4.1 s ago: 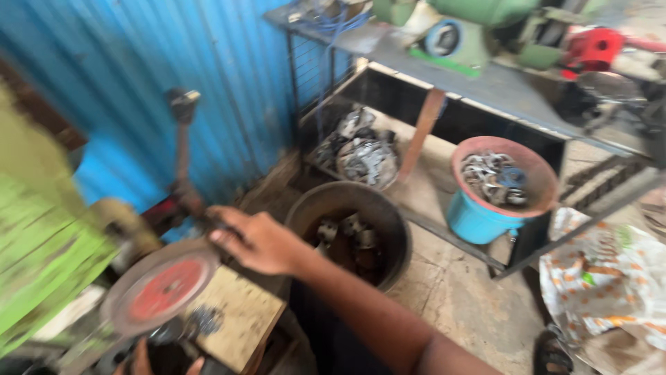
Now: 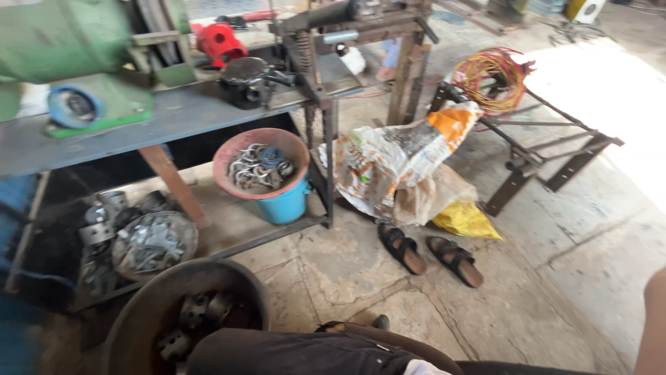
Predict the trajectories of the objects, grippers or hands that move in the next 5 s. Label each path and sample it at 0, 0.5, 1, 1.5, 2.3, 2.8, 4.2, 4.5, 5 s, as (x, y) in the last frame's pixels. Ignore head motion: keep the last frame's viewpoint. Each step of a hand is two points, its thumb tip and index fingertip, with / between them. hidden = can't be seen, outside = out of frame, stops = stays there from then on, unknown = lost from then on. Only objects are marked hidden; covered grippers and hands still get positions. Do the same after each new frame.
large dark round tub: (187, 321) (187, 321) (172, 362) outside stops

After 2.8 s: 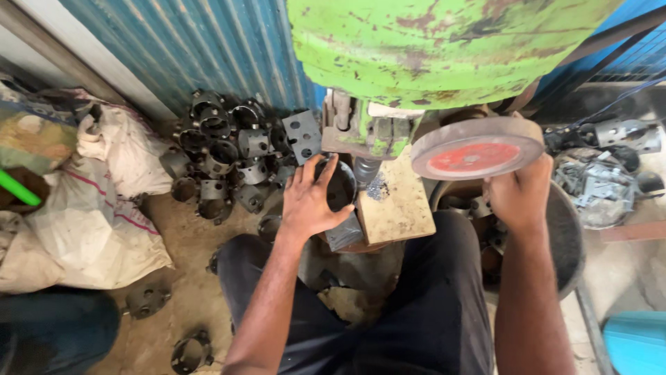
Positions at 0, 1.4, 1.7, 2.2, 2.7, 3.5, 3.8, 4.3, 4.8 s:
drill press feed lever: (520, 109) (546, 128) (542, 131) (540, 129) (536, 125) (539, 126) (538, 124) (527, 105) (524, 108)
right hand: (497, 148)/(487, 166) (536, 129)/(531, 101) (534, 139)/(526, 89) (533, 142)/(510, 122) (521, 146)/(499, 126) (531, 151)/(508, 135) (527, 149)/(505, 133) (503, 143)/(486, 136) (506, 139)/(494, 131)

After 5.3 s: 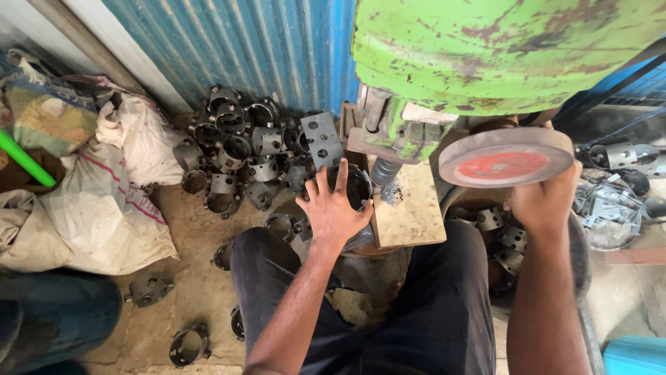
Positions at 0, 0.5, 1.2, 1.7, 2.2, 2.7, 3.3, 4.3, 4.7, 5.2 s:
drill press feed lever: (547, 121) (544, 118) (537, 122) (547, 136) (555, 144) (556, 146) (557, 130) (543, 123) (542, 123) (535, 118)
left hand: (368, 203)/(341, 160) (367, 203)/(342, 159) (366, 203)/(341, 159) (367, 203)/(342, 157) (359, 214)/(346, 154) stops
right hand: (526, 154)/(519, 140) (519, 152)/(509, 145) (516, 152)/(503, 143) (539, 162)/(518, 143) (549, 147)/(531, 149) (550, 162)/(532, 154) (547, 165)/(532, 157) (522, 159)/(508, 148) (515, 159)/(506, 139) (514, 159)/(505, 139)

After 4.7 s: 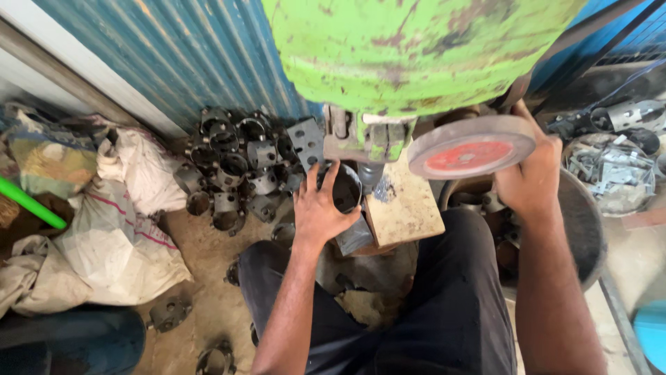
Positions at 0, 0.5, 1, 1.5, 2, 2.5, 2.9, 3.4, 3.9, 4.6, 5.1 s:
drill press feed lever: (517, 102) (511, 97) (510, 97) (508, 100) (520, 116) (534, 118) (536, 123) (527, 112) (538, 122) (514, 96) (511, 105)
left hand: (356, 211)/(335, 161) (356, 213)/(336, 161) (349, 212)/(335, 160) (350, 211)/(335, 160) (354, 209)/(335, 156) (357, 202)/(327, 150) (353, 209)/(327, 158) stops
right hand: (496, 142)/(484, 123) (497, 142)/(485, 123) (492, 135)/(499, 94) (486, 133)/(487, 112) (527, 138)/(520, 114) (531, 119)/(522, 132) (522, 137)/(516, 138) (521, 147)/(514, 100) (529, 135)/(525, 138) (489, 152)/(518, 94) (491, 154)/(502, 108)

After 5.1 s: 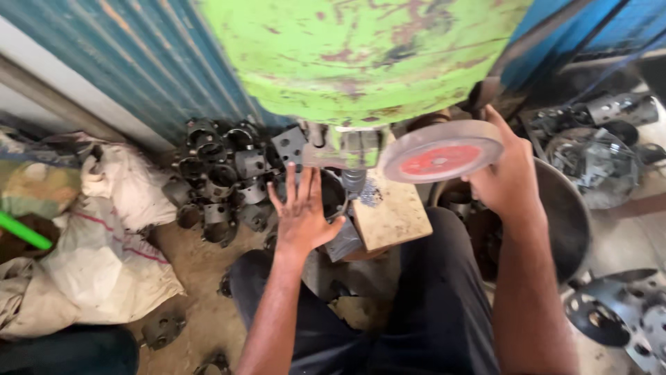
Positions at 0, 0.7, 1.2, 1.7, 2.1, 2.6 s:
drill press feed lever: (487, 106) (499, 105) (499, 106) (498, 99) (496, 98) (496, 94)
right hand: (471, 155)/(478, 109) (485, 146)/(470, 152) (483, 146)/(471, 160) (482, 144)/(466, 160) (480, 142)/(466, 156) (472, 130)/(461, 129)

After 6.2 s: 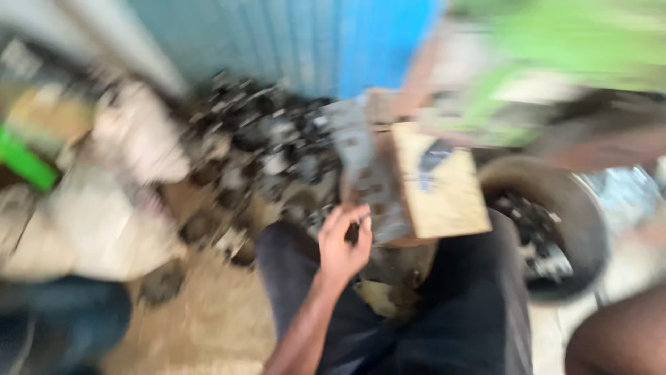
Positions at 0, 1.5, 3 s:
drill press feed lever: hidden outside (638, 153)
silver metal ring collar: hidden (541, 239) (373, 198)
left hand: (365, 217)/(364, 208) outside/(648, 161) outside/(617, 167)

